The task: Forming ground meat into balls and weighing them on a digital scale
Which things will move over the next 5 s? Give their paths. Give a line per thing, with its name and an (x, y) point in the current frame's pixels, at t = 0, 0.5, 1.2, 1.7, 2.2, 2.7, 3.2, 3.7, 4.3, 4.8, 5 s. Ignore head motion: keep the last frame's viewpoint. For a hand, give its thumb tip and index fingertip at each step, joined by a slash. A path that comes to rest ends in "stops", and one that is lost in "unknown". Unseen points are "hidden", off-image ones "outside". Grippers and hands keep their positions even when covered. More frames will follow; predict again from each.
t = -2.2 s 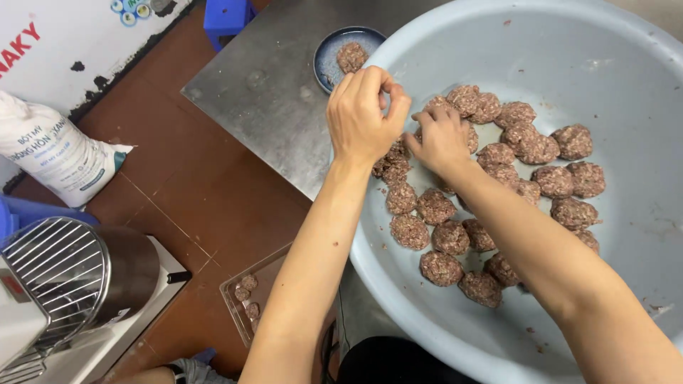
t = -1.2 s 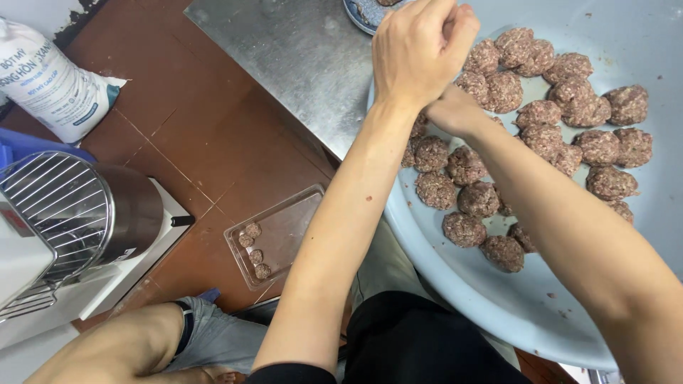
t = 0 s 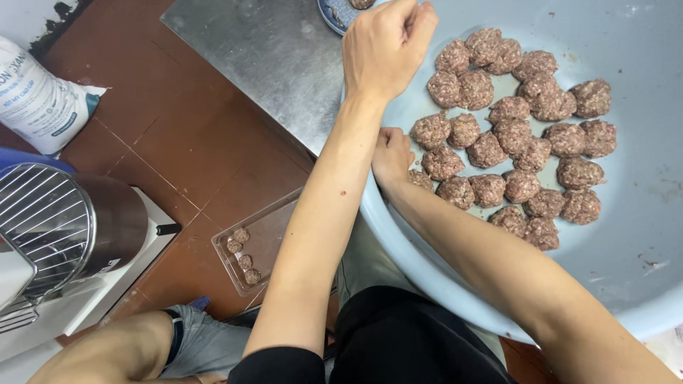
ground meat portion: (398, 160) (403, 198) (422, 129) (387, 123) (392, 122) (384, 120) (482, 156) hidden hidden hidden outside
right hand: (383, 136)/(379, 134) (394, 159)/(394, 169) (447, 130)/(436, 133) (403, 213)/(391, 181) (392, 190)/(388, 190) (386, 183)/(389, 185) (570, 146)/(511, 136) outside outside outside outside

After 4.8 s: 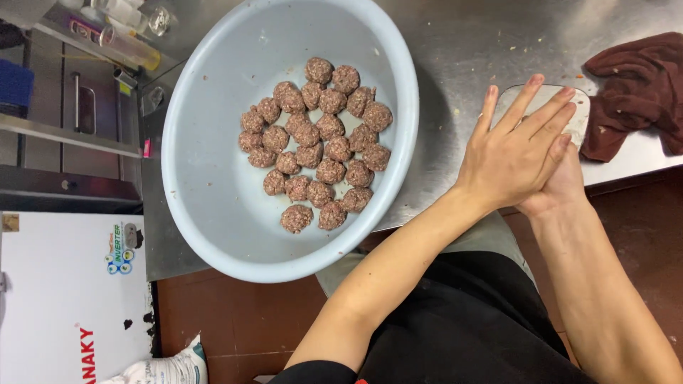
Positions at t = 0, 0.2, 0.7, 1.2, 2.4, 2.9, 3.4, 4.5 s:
ground meat portion: hidden (521, 150) (534, 151) hidden (537, 124) (537, 124) (537, 124) (316, 125)
left hand: (568, 134)/(576, 102) (508, 119)/(511, 107) (517, 118)/(529, 135) (563, 132)/(569, 104) (494, 113)/(496, 102) (450, 185)/(446, 176) (446, 187)/(443, 179) (194, 250)/(177, 247)
right hand: (549, 110)/(539, 115) (524, 113)/(518, 123) (534, 121)/(524, 104) (545, 110)/(526, 122) (669, 199)/(682, 193) (578, 190)/(583, 178) (579, 181)/(588, 165) (302, 110)/(300, 108)

